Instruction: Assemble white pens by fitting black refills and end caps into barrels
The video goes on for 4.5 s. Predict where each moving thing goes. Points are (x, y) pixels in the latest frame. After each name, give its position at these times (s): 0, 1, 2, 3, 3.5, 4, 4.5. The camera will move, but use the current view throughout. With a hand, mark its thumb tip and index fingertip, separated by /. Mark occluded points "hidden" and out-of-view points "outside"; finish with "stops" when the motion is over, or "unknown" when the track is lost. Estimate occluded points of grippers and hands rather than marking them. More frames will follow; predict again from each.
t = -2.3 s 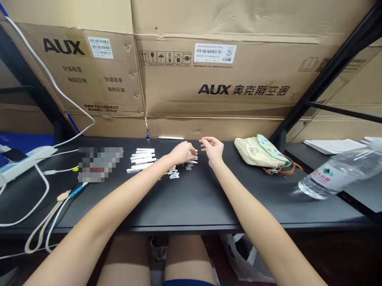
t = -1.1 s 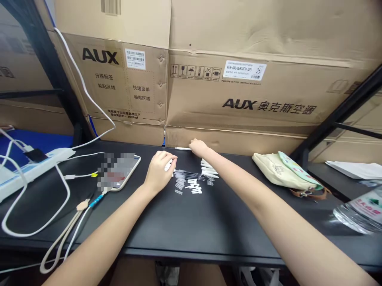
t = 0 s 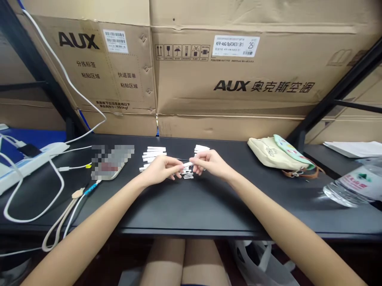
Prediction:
white pen barrel: (178, 167) (167, 176) (163, 171) (168, 170) (165, 170) (157, 161) (174, 151)
white tapered pen tip section: (189, 164) (196, 154) (203, 153) (203, 153) hidden hidden hidden
black pen refill: hidden (184, 165) (180, 154) (184, 159) (188, 161) (183, 161) hidden
left hand: (187, 168)/(186, 173) (183, 167)/(188, 162) (180, 161)/(182, 155) (183, 165)/(184, 158) (186, 167)/(184, 165) (166, 147)/(165, 151) (181, 156)/(187, 152)
right hand: (190, 162)/(192, 165) (198, 151)/(200, 154) (206, 153)/(205, 153) (203, 171)/(207, 171) (194, 160)/(197, 160) (192, 162)/(191, 163) (196, 148)/(185, 155)

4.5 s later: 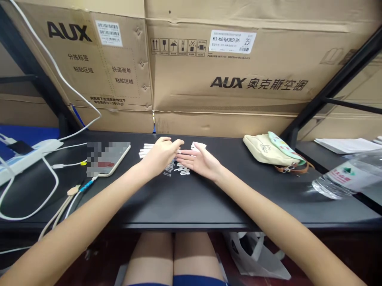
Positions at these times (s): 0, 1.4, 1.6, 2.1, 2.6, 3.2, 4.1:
white pen barrel: (170, 148) (158, 151) (153, 151) hidden hidden hidden hidden
small white pen plunger: hidden (195, 159) (192, 160) (188, 157) (192, 155) (182, 167) hidden
left hand: (177, 152)/(183, 149) (167, 153)/(167, 151) (186, 162)/(188, 161) (185, 159)/(184, 158) (173, 166)/(171, 165) (171, 164)/(172, 161) (168, 178)/(166, 179)
right hand: (192, 144)/(181, 152) (193, 149)/(185, 149) (191, 151)/(188, 151) (188, 161)/(180, 153) (187, 158)/(194, 160) (183, 166)/(182, 167) (188, 177)/(189, 176)

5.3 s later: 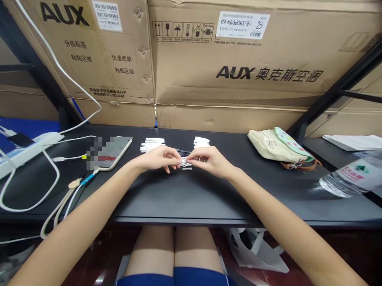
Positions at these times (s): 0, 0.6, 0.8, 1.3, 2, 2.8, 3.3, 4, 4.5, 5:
small white pen plunger: (184, 160) (190, 151) (189, 151) (193, 147) hidden hidden hidden hidden hidden hidden
clear pen end cap: (180, 160) (188, 154) (188, 154) (192, 150) hidden hidden hidden hidden hidden hidden
white pen barrel: hidden (149, 159) (149, 159) (151, 160) (179, 158) (180, 155) (181, 155) (177, 151) (168, 145) (168, 145)
left hand: (184, 163)/(182, 165) (166, 148)/(161, 145) (156, 156)/(153, 155) (164, 156)/(159, 157) (186, 151)/(186, 152) (184, 145)/(185, 147) (184, 145)/(185, 147) (181, 141)/(181, 142) (172, 137)/(172, 138) (172, 136)/(171, 138)
right hand: (188, 160)/(186, 163) (189, 148)/(191, 147) (189, 148)/(191, 147) (193, 144)/(195, 143) (189, 151)/(183, 153) (182, 174)/(180, 137) (181, 173)/(181, 137) (191, 153)/(187, 134) (184, 152)/(185, 153) (193, 154)/(191, 155)

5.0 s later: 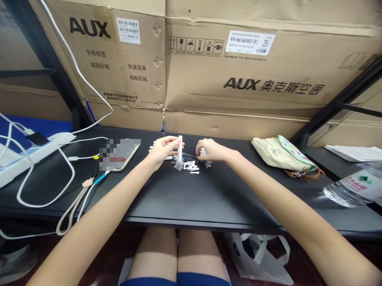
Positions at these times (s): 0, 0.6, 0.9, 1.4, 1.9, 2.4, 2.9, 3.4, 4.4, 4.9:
white pen barrel: (180, 149) (180, 148) (181, 149) (187, 168) (190, 170) (190, 169) (188, 164) (189, 173) (189, 168) (188, 168)
black pen refill: (190, 156) (190, 153) (193, 143) (213, 152) (207, 151) (200, 155) (198, 143) (200, 154) (197, 147) (197, 147)
left hand: (184, 140)/(182, 141) (184, 141)/(182, 142) (186, 142)/(184, 143) (201, 161)/(199, 161) (201, 162)/(200, 161) (200, 160)/(199, 160) (198, 156)/(193, 155) (201, 163)/(200, 155) (198, 158)/(198, 150) (198, 158)/(197, 150)
right hand: (200, 158)/(198, 159) (201, 157)/(200, 159) (201, 149)/(202, 150) (224, 134)/(225, 137) (215, 140)/(217, 143) (206, 148)/(207, 149) (214, 166)/(208, 169) (215, 145)/(214, 143) (220, 143)/(221, 143) (213, 152)/(213, 153)

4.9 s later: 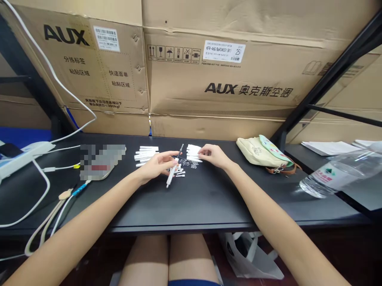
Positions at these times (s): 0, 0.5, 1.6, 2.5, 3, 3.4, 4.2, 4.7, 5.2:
white pen barrel: (171, 173) (172, 182) (169, 170) (172, 168) (173, 165) (172, 166) (168, 145) (163, 155) (163, 162)
black pen refill: (180, 152) (185, 164) hidden hidden hidden hidden hidden hidden hidden
white tapered pen tip section: (195, 154) (199, 147) (185, 156) (188, 162) (188, 159) (185, 162) (185, 149) (170, 169) (168, 177)
left hand: (179, 162)/(181, 154) (182, 172)/(187, 164) (182, 165)/(183, 165) (182, 167)/(183, 168) (182, 167)/(184, 168) (182, 167)/(184, 168) (164, 144)/(160, 141) (161, 143)/(157, 141) (163, 142)/(159, 144)
right hand: (198, 156)/(199, 156) (200, 144)/(201, 145) (188, 155)/(189, 154) (191, 158)/(193, 163) (189, 163)/(188, 162) (189, 162)/(190, 164) (188, 154)/(190, 155) (173, 174)/(174, 179) (168, 180)/(172, 185)

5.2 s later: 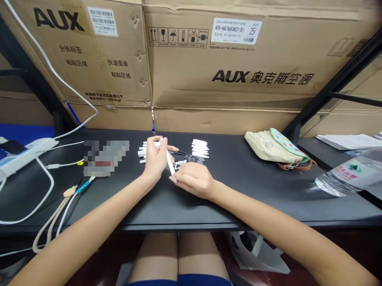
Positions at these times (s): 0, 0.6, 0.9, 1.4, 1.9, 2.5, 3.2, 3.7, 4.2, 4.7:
white pen barrel: (168, 159) (168, 160) (168, 159) (179, 127) (156, 127) (169, 130) (173, 129) stops
white tapered pen tip section: (174, 175) (174, 176) (174, 176) (194, 128) (172, 127) (181, 131) (185, 130) stops
small white pen plunger: hidden hidden hidden hidden hidden (182, 172) (185, 171) (189, 154) (189, 157) (190, 157)
clear pen end cap: hidden hidden hidden hidden hidden (164, 169) (170, 169) (182, 152) (185, 158) (186, 159)
left hand: (167, 137)/(163, 139) (168, 137)/(163, 139) (167, 137)/(162, 138) (157, 137)/(154, 135) (148, 137)/(143, 134) (160, 141)/(159, 138) (170, 169)/(170, 170) (183, 153)/(182, 154) (187, 159)/(188, 159) (188, 163)/(188, 163)
right hand: (173, 177)/(178, 182) (172, 178)/(179, 183) (172, 179)/(179, 185) (192, 128)/(195, 129) (174, 130)/(175, 130) (189, 132)/(185, 133) (188, 172)/(190, 177) (194, 158)/(195, 160) stops

